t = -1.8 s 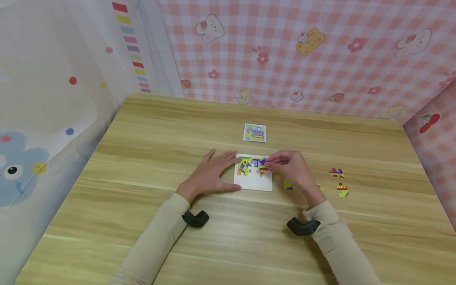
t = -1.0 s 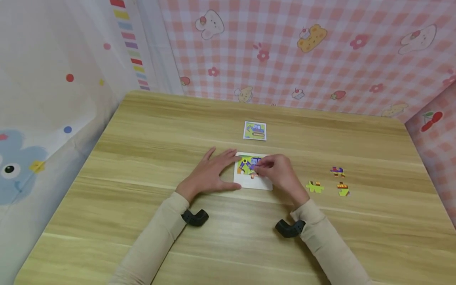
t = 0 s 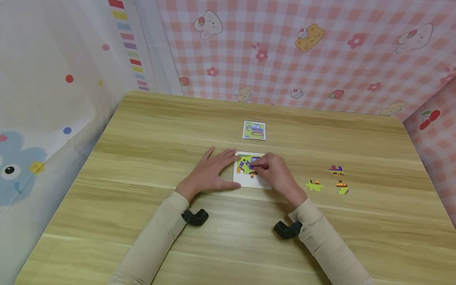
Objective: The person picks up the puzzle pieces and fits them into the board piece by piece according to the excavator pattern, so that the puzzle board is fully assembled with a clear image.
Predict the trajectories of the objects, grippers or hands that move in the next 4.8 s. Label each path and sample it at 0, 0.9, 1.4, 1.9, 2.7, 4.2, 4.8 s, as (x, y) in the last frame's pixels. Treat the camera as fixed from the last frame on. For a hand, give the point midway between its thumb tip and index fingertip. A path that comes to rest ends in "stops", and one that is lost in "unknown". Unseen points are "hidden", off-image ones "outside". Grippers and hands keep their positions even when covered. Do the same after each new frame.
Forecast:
right hand: (250, 166) (247, 169) (247, 171) (249, 174) (252, 167) (327, 169) (326, 169)

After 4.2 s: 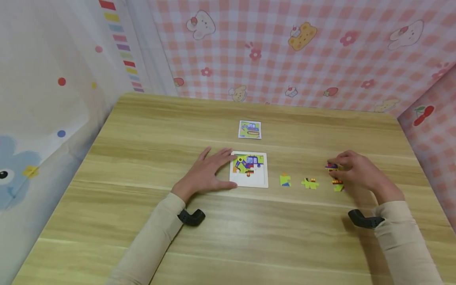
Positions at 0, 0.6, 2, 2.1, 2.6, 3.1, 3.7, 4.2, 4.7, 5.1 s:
purple and red puzzle piece: (332, 167) (332, 166) (263, 166) (260, 167) stops
right hand: (323, 166) (322, 166) (260, 164) (258, 165) (255, 165) (254, 166) (254, 168) (256, 171) (256, 172) (274, 167)

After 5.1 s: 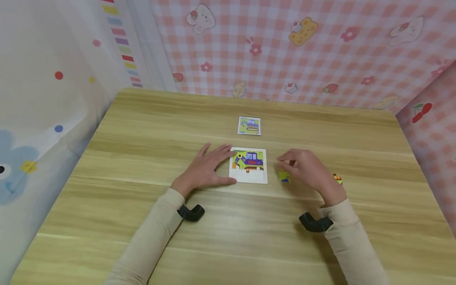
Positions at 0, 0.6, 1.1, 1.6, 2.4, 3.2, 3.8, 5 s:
green puzzle piece with blue corner: (284, 177) (285, 176) (284, 176) (282, 175) (249, 166) (239, 173) stops
right hand: (273, 163) (280, 175) (279, 174) (279, 172) (248, 162) (237, 168) (236, 168) (235, 172)

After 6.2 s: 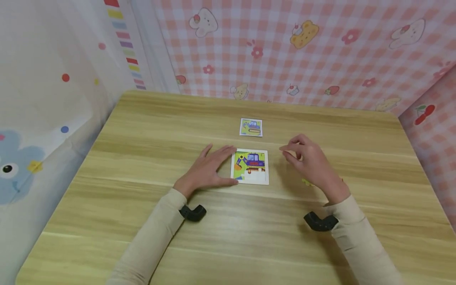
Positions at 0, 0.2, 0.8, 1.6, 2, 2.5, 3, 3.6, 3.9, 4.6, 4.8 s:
green puzzle piece with side tabs: (307, 182) (307, 182) (310, 180) (310, 180) (310, 180) (309, 181) (288, 161) (250, 172) stops
right hand: (278, 153) (296, 163) (303, 180) (303, 181) (302, 181) (301, 179) (283, 160) (250, 170) (247, 171) stops

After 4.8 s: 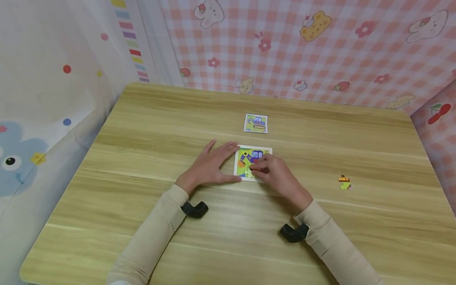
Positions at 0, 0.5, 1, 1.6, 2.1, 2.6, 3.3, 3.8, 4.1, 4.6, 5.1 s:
green puzzle piece with orange track: (345, 182) (345, 182) (345, 182) (345, 182) (345, 182) (345, 182) (343, 182) (344, 181) (344, 181) (346, 180) (319, 164)
right hand: (249, 170) (249, 172) (253, 179) (253, 180) (256, 179) (287, 160) (337, 176) (336, 178) (337, 179) (337, 179) (317, 160)

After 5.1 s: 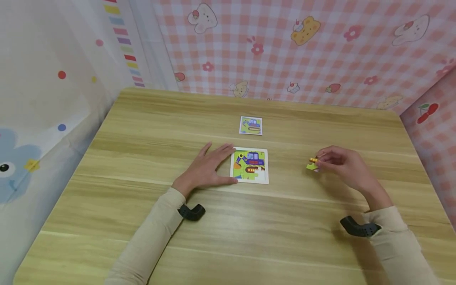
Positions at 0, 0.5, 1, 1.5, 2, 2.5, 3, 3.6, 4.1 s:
green puzzle piece with orange track: (313, 164) (266, 169) (260, 173) stops
right hand: (311, 160) (265, 164) (258, 169) (257, 169) (257, 170) (258, 170) (256, 172) stops

